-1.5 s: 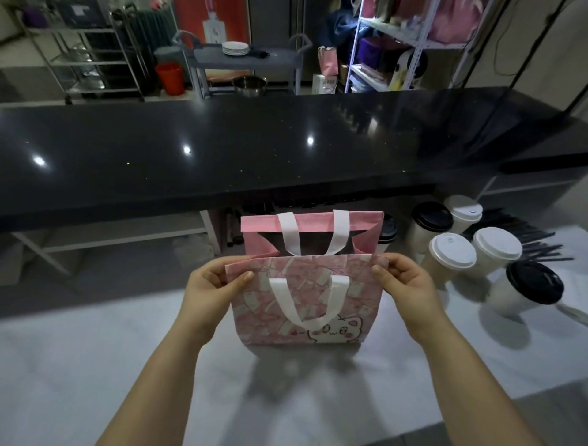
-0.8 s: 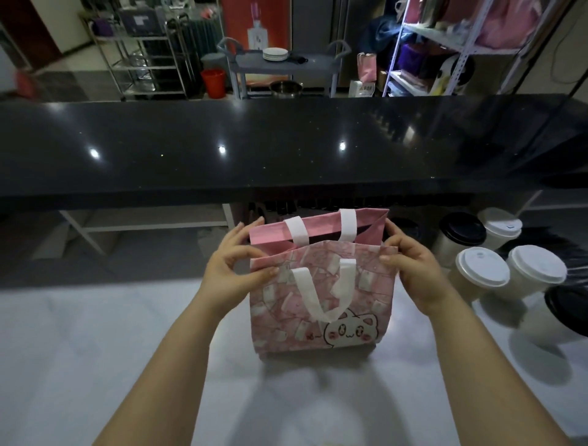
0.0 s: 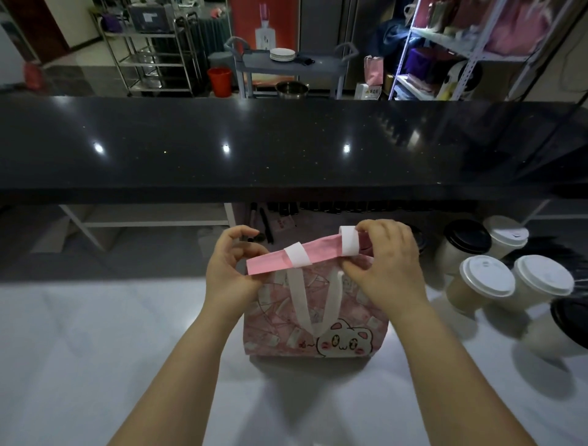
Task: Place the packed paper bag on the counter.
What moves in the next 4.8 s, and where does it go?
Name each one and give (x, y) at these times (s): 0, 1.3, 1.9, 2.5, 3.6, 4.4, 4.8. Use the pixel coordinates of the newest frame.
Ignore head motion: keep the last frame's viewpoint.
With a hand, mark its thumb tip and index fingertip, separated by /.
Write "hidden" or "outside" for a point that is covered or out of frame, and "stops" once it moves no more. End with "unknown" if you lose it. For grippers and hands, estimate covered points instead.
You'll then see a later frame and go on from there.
left hand: (280, 265)/(259, 234) (267, 269)/(252, 237) (260, 261)/(266, 250) (250, 269)/(251, 266) (281, 248)/(287, 234) (257, 282)/(250, 245) (251, 272)/(234, 248)
right hand: (341, 262)/(359, 231) (374, 204)/(357, 185) (371, 276)/(366, 262) (369, 268)/(379, 247) (353, 254)/(346, 230) (386, 303)/(385, 281) (379, 271)/(378, 266)

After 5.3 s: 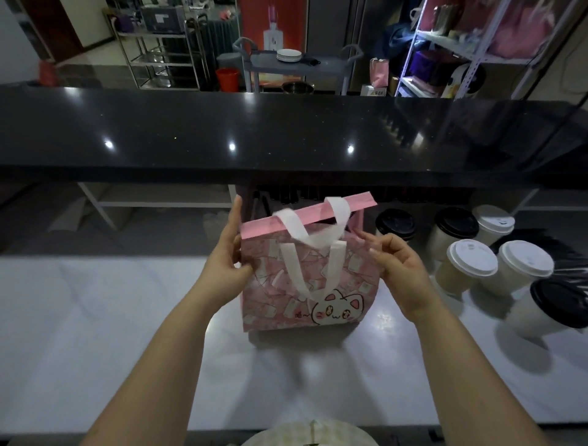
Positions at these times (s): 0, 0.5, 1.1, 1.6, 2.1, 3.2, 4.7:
pink cat-print bag with white handles: (308, 269) (297, 268) (280, 264) (255, 263) (251, 264) (285, 256) (298, 253)
left hand: (258, 261)/(238, 202) (271, 246)/(242, 187) (270, 267)/(244, 255) (256, 312)/(238, 293) (250, 319)/(237, 319) (236, 283)/(214, 266) (254, 237)/(258, 227)
right hand: (365, 252)/(369, 255) (360, 240)/(348, 222) (329, 277)/(339, 242) (284, 293)/(298, 285) (278, 307)/(292, 302) (333, 288)/(337, 264) (349, 226)/(346, 222)

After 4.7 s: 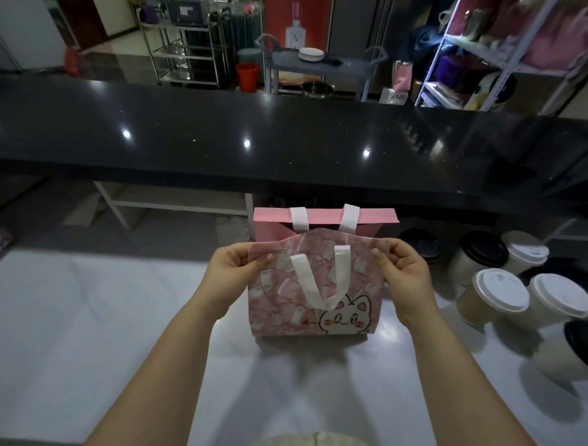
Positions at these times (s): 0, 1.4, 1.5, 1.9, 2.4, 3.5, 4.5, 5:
left hand: (271, 256)/(276, 246) (266, 231)/(263, 216) (265, 232)/(267, 220) (269, 230)/(271, 222) (269, 229)/(273, 220) (277, 236)/(269, 231) (325, 228)/(324, 227) (307, 237)/(317, 231)
right hand: (374, 251)/(370, 245) (349, 186)/(352, 203) (359, 189)/(366, 198) (400, 191)/(398, 184) (368, 275)/(366, 256) (372, 245)/(375, 229) (332, 240)/(329, 233) (336, 235)/(329, 237)

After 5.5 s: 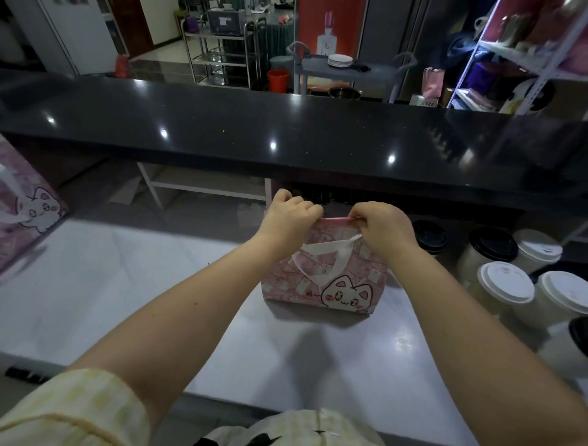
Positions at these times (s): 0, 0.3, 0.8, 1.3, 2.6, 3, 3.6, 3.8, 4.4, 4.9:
pink cat-print bag with white handles: (324, 265) (324, 261) (323, 260) (322, 259) (277, 245) (180, 236) outside outside outside outside
left hand: (296, 220)/(310, 218) (293, 215)/(301, 201) (282, 223)/(287, 210) (269, 222)/(272, 211) (223, 275)/(222, 266) (105, 285)/(103, 278) outside outside outside outside
right hand: (354, 217)/(348, 218) (373, 228)/(363, 209) (378, 221)/(367, 220) (382, 225)/(375, 210) (319, 270)/(325, 247) (233, 253)/(233, 227) outside outside outside outside

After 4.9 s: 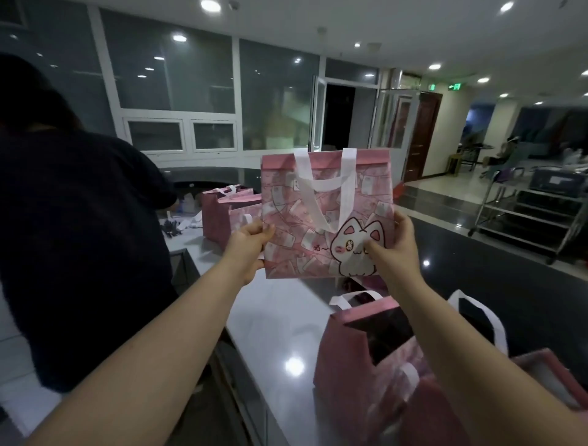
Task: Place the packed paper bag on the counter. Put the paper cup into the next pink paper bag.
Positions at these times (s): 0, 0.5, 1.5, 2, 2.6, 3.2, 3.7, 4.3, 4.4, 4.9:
pink cat-print bag with white handles: (327, 214) (323, 201) (370, 207) (367, 203) (363, 199) (362, 206) (362, 206) hidden hidden hidden
left hand: (275, 227)/(280, 227) (281, 201)/(285, 201) (335, 205)/(331, 197) (338, 203)/(334, 195) (320, 212)/(321, 204) (343, 242)/(353, 239) (392, 292)/(408, 292) outside outside outside
right hand: (363, 240)/(385, 213) (316, 228)/(349, 203) (354, 227)/(369, 213) (347, 209)/(362, 206) (344, 219)/(357, 213) (354, 247)/(358, 235) (393, 318)/(404, 308) outside outside outside

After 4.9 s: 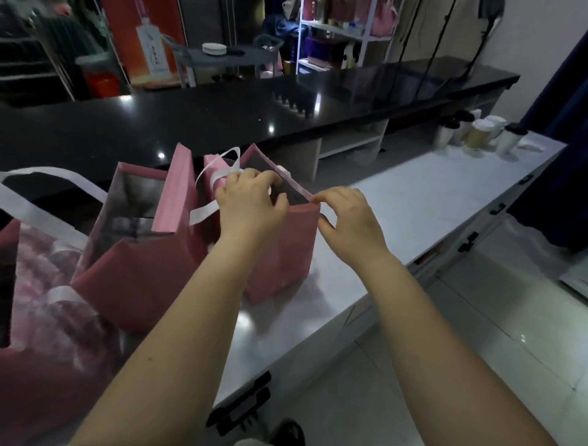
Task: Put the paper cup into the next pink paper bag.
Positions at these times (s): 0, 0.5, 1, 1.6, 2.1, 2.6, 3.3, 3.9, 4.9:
pink cat-print bag with white handles: (274, 230) (267, 228) (269, 228) (310, 221) (317, 224) (407, 191) (466, 155) (456, 145) (460, 143)
left hand: (281, 193)/(277, 181) (262, 166)/(258, 156) (303, 194)/(293, 196) (340, 218)/(307, 212) (313, 257)/(319, 245) (384, 202)/(395, 193) (457, 162)/(469, 153) (454, 148)/(460, 140) (542, 155)/(533, 148)
right hand: (321, 215)/(315, 200) (286, 155)/(277, 154) (294, 180)/(289, 178) (351, 198)/(347, 165) (369, 195)/(370, 187) (460, 180)/(464, 175) (509, 145)/(511, 138) (487, 135)/(489, 129) (555, 152)/(554, 146)

